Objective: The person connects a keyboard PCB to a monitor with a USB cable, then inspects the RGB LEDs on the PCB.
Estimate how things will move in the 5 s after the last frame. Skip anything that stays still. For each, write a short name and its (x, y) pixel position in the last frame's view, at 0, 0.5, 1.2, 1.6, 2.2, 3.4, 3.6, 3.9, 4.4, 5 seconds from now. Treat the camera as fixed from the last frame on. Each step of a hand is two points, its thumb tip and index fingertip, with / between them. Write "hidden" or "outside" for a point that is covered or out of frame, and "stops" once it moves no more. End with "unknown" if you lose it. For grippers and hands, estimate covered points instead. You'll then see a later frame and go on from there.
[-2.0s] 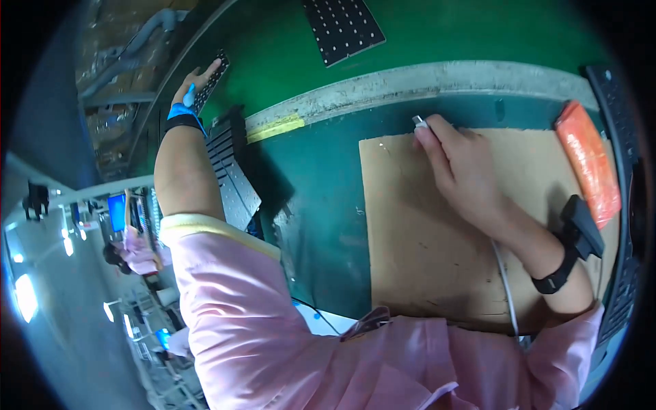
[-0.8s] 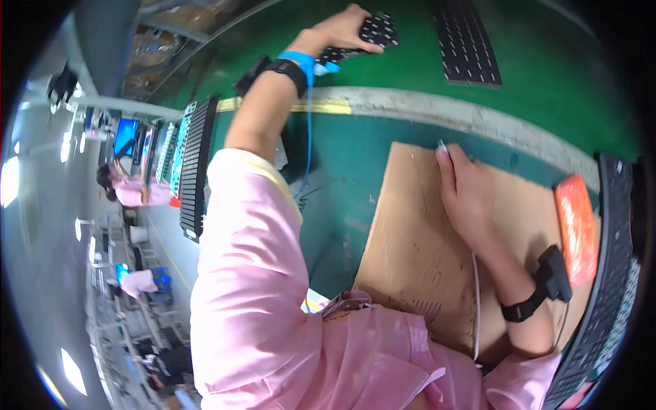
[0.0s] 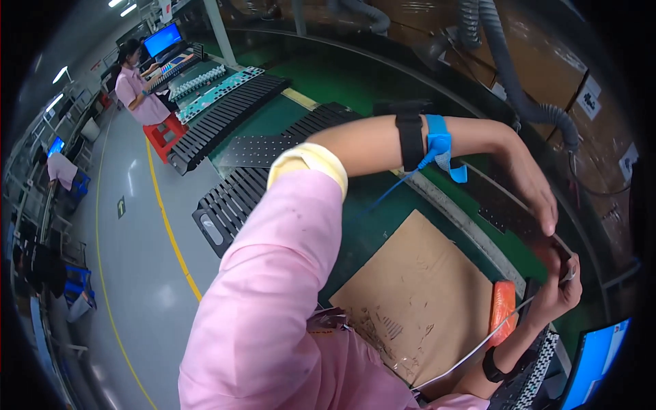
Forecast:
white USB cable: (494, 331) (506, 321) (499, 307) (512, 318) (505, 321) (477, 299) (477, 300) (478, 303) (477, 300) (496, 315)
black RGB keyboard PCB: (507, 200) (515, 188) (521, 150) (543, 184) (538, 193) (498, 161) (492, 159) (491, 162) (482, 158) (527, 168)
left hand: (534, 243)/(553, 216) (532, 261)/(583, 199) (524, 187)/(536, 94) (527, 209)/(559, 135) (524, 211)/(558, 146) (524, 177)/(558, 160) (518, 193)/(549, 171) (518, 200)/(549, 171) (509, 200)/(545, 163) (383, 47)/(368, 30)
right hand: (549, 257)/(559, 251) (575, 243)/(574, 249) (543, 238)/(530, 236) (537, 249)/(532, 258) (537, 243)/(528, 253) (516, 230)/(501, 242) (515, 228)/(500, 238) (517, 230)/(502, 239) (527, 218)/(512, 214) (570, 238)/(562, 228)

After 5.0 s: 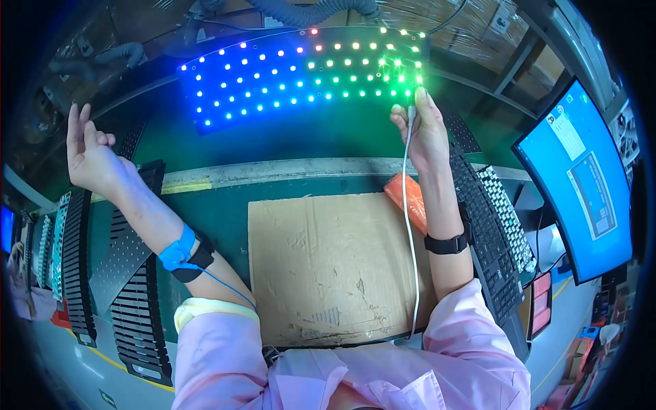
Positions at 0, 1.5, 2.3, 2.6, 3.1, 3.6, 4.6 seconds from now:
white USB cable: (408, 220) (353, 240) (333, 257) (342, 260) (349, 261) (351, 264) (382, 243)
black RGB keyboard PCB: (305, 72) (308, 63) (381, 101) stops
left hand: (91, 109)/(76, 105) (319, 81)/(327, 37) (388, 78)/(397, 71) (470, 252)/(469, 253) (486, 321)/(454, 326) (451, 377)/(469, 366) (146, 23)/(161, 28)
right hand: (424, 90)/(406, 88) (358, 123)/(344, 135) (298, 162)/(299, 174) (299, 162)/(299, 176) (309, 161)/(305, 176) (307, 167)/(301, 178) (322, 156)/(318, 173)

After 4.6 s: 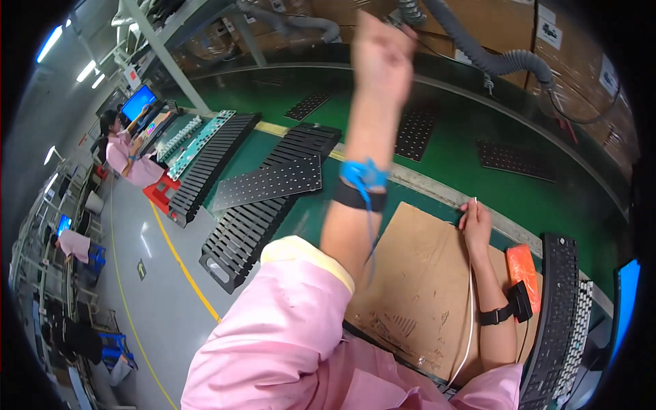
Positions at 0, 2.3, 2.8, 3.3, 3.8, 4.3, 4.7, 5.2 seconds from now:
white USB cable: (472, 297) (469, 292) (469, 292) (466, 297) (463, 302) (452, 298) (437, 293) (420, 251)
left hand: (344, 5)/(358, 15) (467, 169)/(472, 174) (467, 169)/(472, 174) (467, 169)/(472, 174) (433, 100)/(427, 84) (304, 180)/(291, 155) (332, 167)/(328, 136) (398, 85)/(386, 89)
right hand: (461, 193)/(451, 206) (482, 192)/(469, 202) (481, 193)/(469, 202) unknown

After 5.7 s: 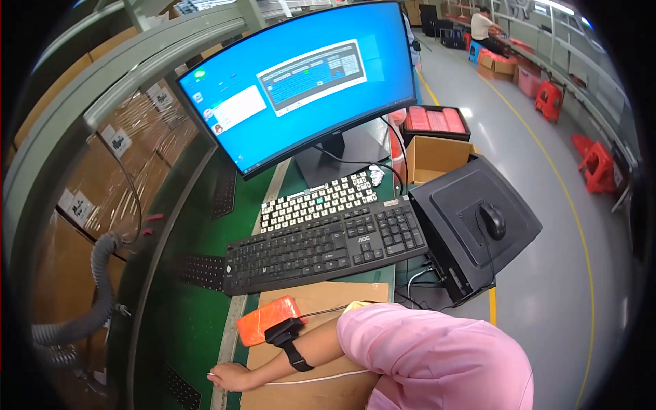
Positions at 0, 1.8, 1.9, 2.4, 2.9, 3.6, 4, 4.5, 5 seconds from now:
white USB cable: (292, 382) (290, 383) (289, 386) (288, 385) (301, 387) (244, 313) (244, 330) (229, 344) (221, 366)
black RGB keyboard PCB: hidden hidden hidden hidden (180, 397) (150, 356) (138, 359) (138, 363) (136, 354)
left hand: outside (159, 408)/outside (152, 400)/(144, 404) (156, 387)/(151, 390) (193, 409)/(173, 374) (165, 374)/(138, 316) (164, 341)/(104, 307) (148, 355)/(86, 356) (156, 368)/(91, 351)
right hand: (208, 377)/(220, 382) (217, 383)/(230, 388) (215, 386)/(226, 391) (216, 389)/(227, 392) (215, 391)/(226, 394) (155, 314)/(151, 306) (158, 308)/(158, 297) (144, 300)/(153, 309) (150, 340)/(160, 347)

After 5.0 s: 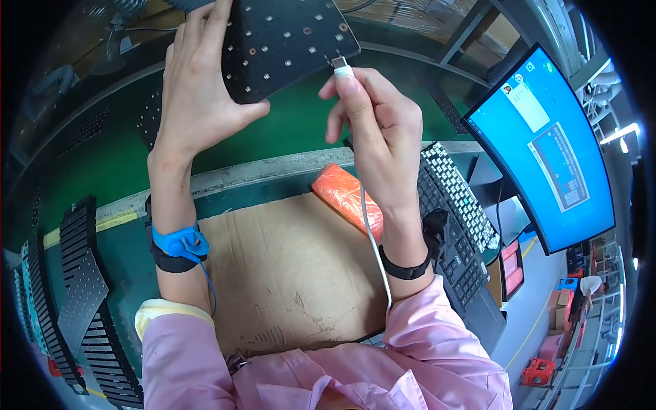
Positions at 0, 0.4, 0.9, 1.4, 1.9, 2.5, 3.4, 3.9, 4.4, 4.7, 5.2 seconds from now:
white USB cable: (364, 205) (366, 208) (380, 209) (364, 211) (391, 209) (368, 209) (347, 228) (314, 256) (309, 251) (310, 252) (369, 224)
black RGB keyboard PCB: (246, 56) (257, 61) (272, 91) (236, 123) (286, 79) (133, 171) (215, 74) (260, 91) (326, 95) stops
black RGB keyboard PCB: (82, 131) (82, 131) (82, 131) (82, 131) (82, 131) (82, 131) (82, 131) (82, 131) (172, 88) (182, 86) (203, 52)
left hand: (262, 94)/outside (269, 95)/outside (276, 107)/outside (298, 97)/(306, 13) (65, 65)/(84, 36) (305, 93)/(305, 17) (264, 62)/(262, 4) (317, 78)/(297, 40) (195, 89)/(184, 64) (202, 99)/(190, 72) (233, 59)/(246, 19)
right hand: (342, 80)/(326, 97) (345, 82)/(330, 101) (358, 84)/(343, 110) (368, 64)/(343, 64) (421, 64)/(401, 58) (355, 85)/(338, 98) (332, 89)/(317, 105) (263, 151)/(264, 163) (261, 152)/(259, 163) (259, 151)/(257, 162) (305, 91)/(310, 82)

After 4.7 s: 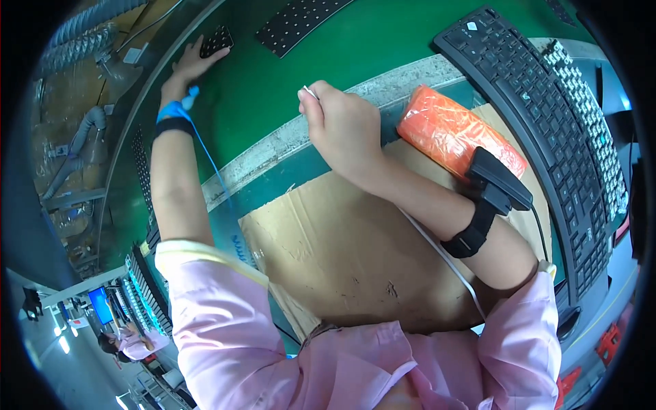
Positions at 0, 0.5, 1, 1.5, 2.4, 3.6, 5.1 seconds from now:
white USB cable: (408, 217) (485, 212) (515, 272) (478, 273) hidden (491, 264) (427, 220)
black RGB keyboard PCB: (200, 57) (71, 62) (22, 164) (64, 153) (108, 103) (99, 336) (211, 151)
left hand: (232, 54)/(205, 38) (148, 45)/outside unknown
right hand: (305, 95)/(311, 107) outside outside unknown

